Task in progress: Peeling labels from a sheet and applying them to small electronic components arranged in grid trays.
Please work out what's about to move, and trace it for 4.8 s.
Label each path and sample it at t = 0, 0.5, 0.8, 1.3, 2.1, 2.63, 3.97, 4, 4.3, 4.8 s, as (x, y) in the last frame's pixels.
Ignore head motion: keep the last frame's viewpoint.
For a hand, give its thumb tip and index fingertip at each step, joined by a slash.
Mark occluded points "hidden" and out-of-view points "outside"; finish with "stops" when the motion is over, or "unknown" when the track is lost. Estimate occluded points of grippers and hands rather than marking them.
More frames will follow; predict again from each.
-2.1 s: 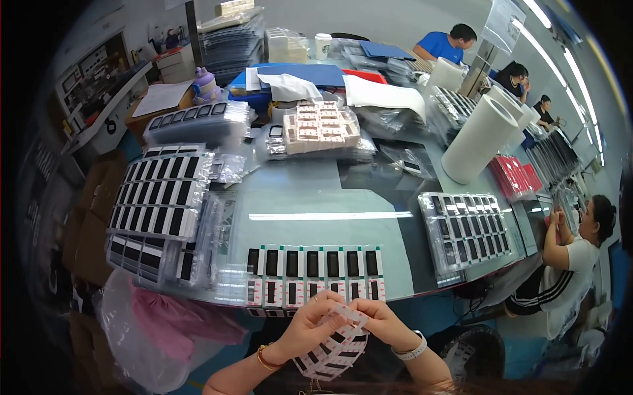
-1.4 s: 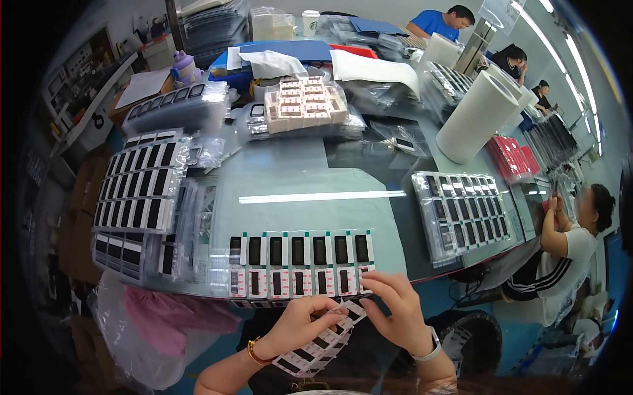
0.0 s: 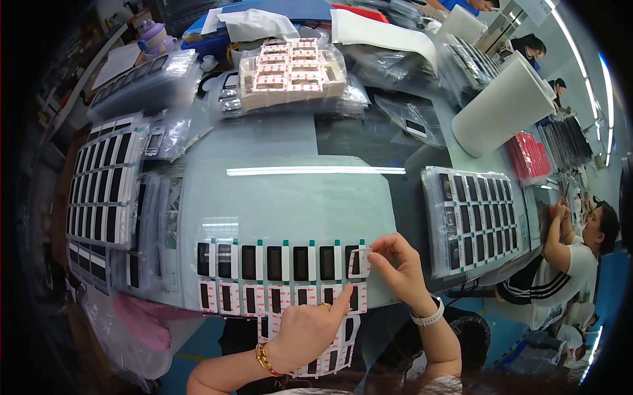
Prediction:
white label backing sheet: (318, 348) (319, 347) (321, 348) (320, 345) (321, 341) (321, 330) (333, 332) (332, 339) (318, 368) (302, 350)
red-printed adhesive frame label: hidden hidden hidden hidden hidden hidden (351, 317) (357, 314) (344, 258) (334, 261)
left hand: (344, 315)/(350, 288) (345, 315)/(348, 285) (345, 315)/(348, 283) (346, 310)/(351, 280) (345, 305)/(347, 273) (347, 283)/(347, 250) (300, 296)/(306, 293) (302, 302)/(306, 301) (338, 337)/(329, 335) (328, 314)/(323, 297)
right hand: (370, 257)/(373, 248) (367, 258)/(371, 250) (368, 259)/(371, 251) (366, 258)/(370, 249) (368, 248)/(368, 245) (372, 243)/(378, 232) (376, 314)/(378, 311) (379, 303)/(380, 300) (358, 243)/(358, 239) (348, 250)/(349, 246)

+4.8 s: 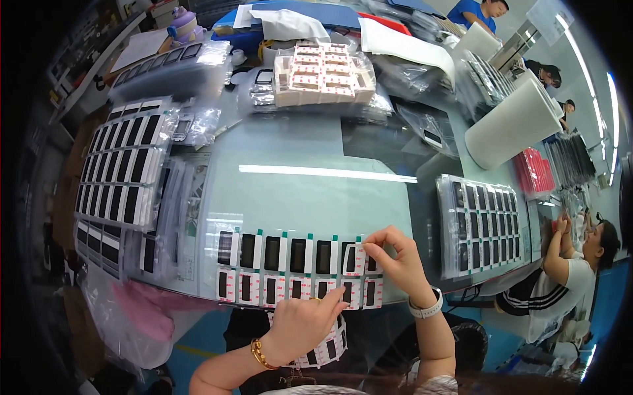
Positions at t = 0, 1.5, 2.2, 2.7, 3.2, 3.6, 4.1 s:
white label backing sheet: (316, 344) (322, 338) hidden hidden (339, 361) (331, 360) (307, 353)
red-printed adhesive frame label: hidden hidden hidden hidden hidden (348, 337) (334, 255)
left hand: (345, 309)/(340, 292) (349, 299)/(346, 269) (358, 276)/(357, 253) (355, 318)/(354, 297) (346, 348)/(347, 341) (336, 323)/(340, 323) (324, 313)/(316, 313)
right hand: (367, 248)/(368, 244) (364, 247)/(367, 244) (382, 225)/(385, 210) (385, 311)/(388, 308) (363, 317)/(360, 307) (361, 334)/(364, 328) (349, 239)/(350, 238)

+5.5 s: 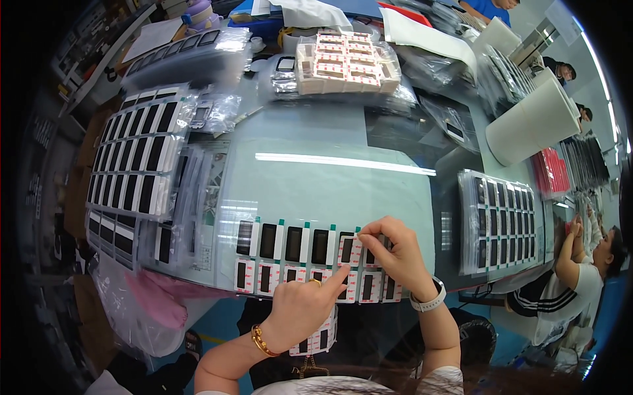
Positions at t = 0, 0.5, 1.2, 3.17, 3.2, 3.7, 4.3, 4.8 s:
white label backing sheet: (315, 334) (314, 331) (320, 346) (314, 306) stops
left hand: (341, 290)/(346, 266) (340, 285)/(340, 259) (329, 310)/(329, 273) (311, 290)/(316, 270) (310, 289)/(315, 269) (310, 289)/(316, 264) (311, 286)/(320, 262) (314, 295)/(317, 261)
right hand: (364, 239)/(365, 236) (363, 237)/(365, 232) (350, 325)/(339, 299) (344, 235)/(344, 234) (344, 235)/(344, 234) (344, 236)/(343, 233) (343, 234)/(344, 230) (346, 227)/(347, 217)

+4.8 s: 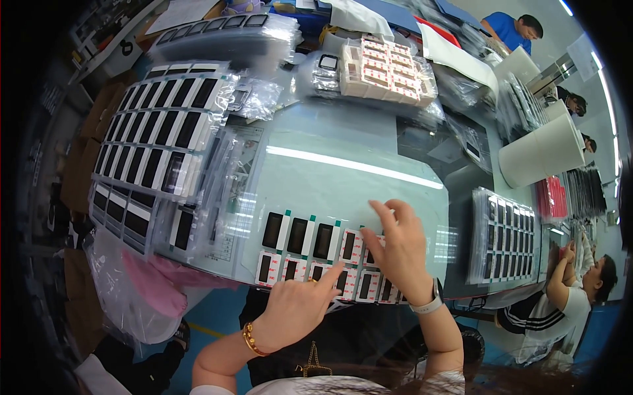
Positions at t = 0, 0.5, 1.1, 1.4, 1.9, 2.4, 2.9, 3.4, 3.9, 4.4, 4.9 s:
white label backing sheet: (334, 305) (339, 323) (329, 339) (320, 322) (276, 339) (276, 337) (280, 332) (286, 327) (291, 326) (290, 326) (291, 334)
red-printed adhesive frame label: hidden hidden (321, 318) (349, 297) (332, 241) (326, 243) stops
left hand: (333, 293)/(341, 260) (320, 310)/(325, 308) (324, 323)/(328, 322) (295, 312)/(307, 320) (302, 298)/(303, 294) (308, 285)/(309, 270) (305, 281)/(314, 257) (305, 278)/(317, 256) (307, 283)/(323, 260) (311, 275)/(317, 249) (320, 287)/(326, 262)
right hand: (371, 229)/(373, 219) (353, 315)/(350, 314) (343, 313)/(340, 309) (373, 284)/(372, 281) (353, 226)/(353, 225) (345, 229)/(348, 230) (346, 229)/(346, 228) (347, 230)/(347, 228) (347, 231)/(347, 227) (343, 228)/(348, 222) (331, 219)/(343, 201)

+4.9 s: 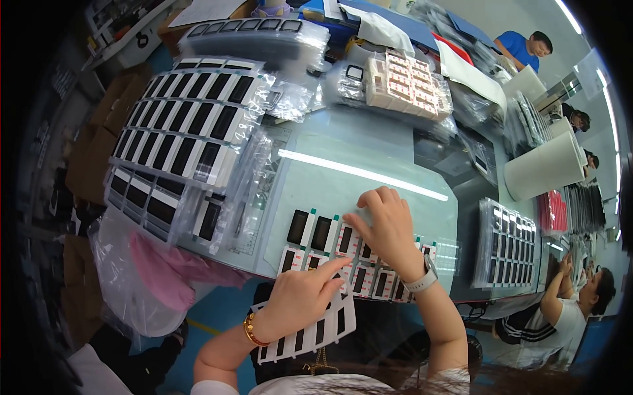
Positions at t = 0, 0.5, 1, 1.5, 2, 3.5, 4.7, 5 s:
white label backing sheet: (309, 328) (294, 324) (329, 310) (323, 329) (312, 330) (285, 313) (288, 313) (290, 314)
red-printed adhesive frame label: hidden hidden hidden (348, 304) (342, 309) (325, 235) stops
left hand: (339, 283)/(346, 260) (340, 293)/(356, 292) (317, 286)/(321, 288) (331, 305)/(338, 308) (330, 304)/(326, 298) (311, 275)/(311, 255) (310, 272)/(314, 249) (321, 274)/(323, 253)
right hand: (350, 220)/(363, 204) (334, 298)/(335, 289) (355, 304)/(356, 301) (348, 301)/(341, 298) (359, 291)/(357, 269) (344, 225)/(344, 225) stops

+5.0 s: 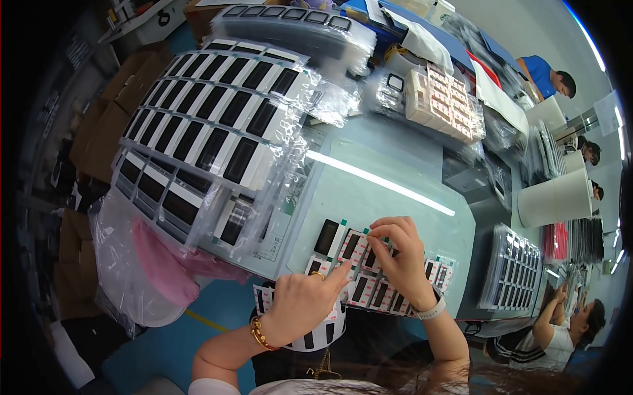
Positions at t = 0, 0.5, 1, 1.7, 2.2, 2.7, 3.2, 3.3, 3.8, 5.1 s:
white label backing sheet: (309, 324) (312, 321) (341, 319) (328, 335) (284, 321) (288, 317) (288, 316) (288, 317) (294, 315) (298, 312)
red-printed adhesive frame label: hidden hidden hidden (337, 305) (335, 238) stops
left hand: (344, 286)/(348, 265) (342, 280)/(342, 250) (343, 290)/(345, 257) (320, 292)/(325, 291) (303, 275)/(302, 268) (308, 271)/(312, 256) (308, 271)/(311, 257) (307, 271)/(311, 257) (311, 270)/(315, 254) (321, 265)/(325, 234)
right hand: (371, 240)/(374, 235) (367, 236)/(371, 230) (360, 281)/(356, 284) (354, 304)/(353, 296) (355, 227)/(354, 224) (351, 230)/(351, 228) (349, 231)/(350, 228) (350, 230)/(350, 228) (351, 230)/(350, 228) (364, 250)/(338, 220)

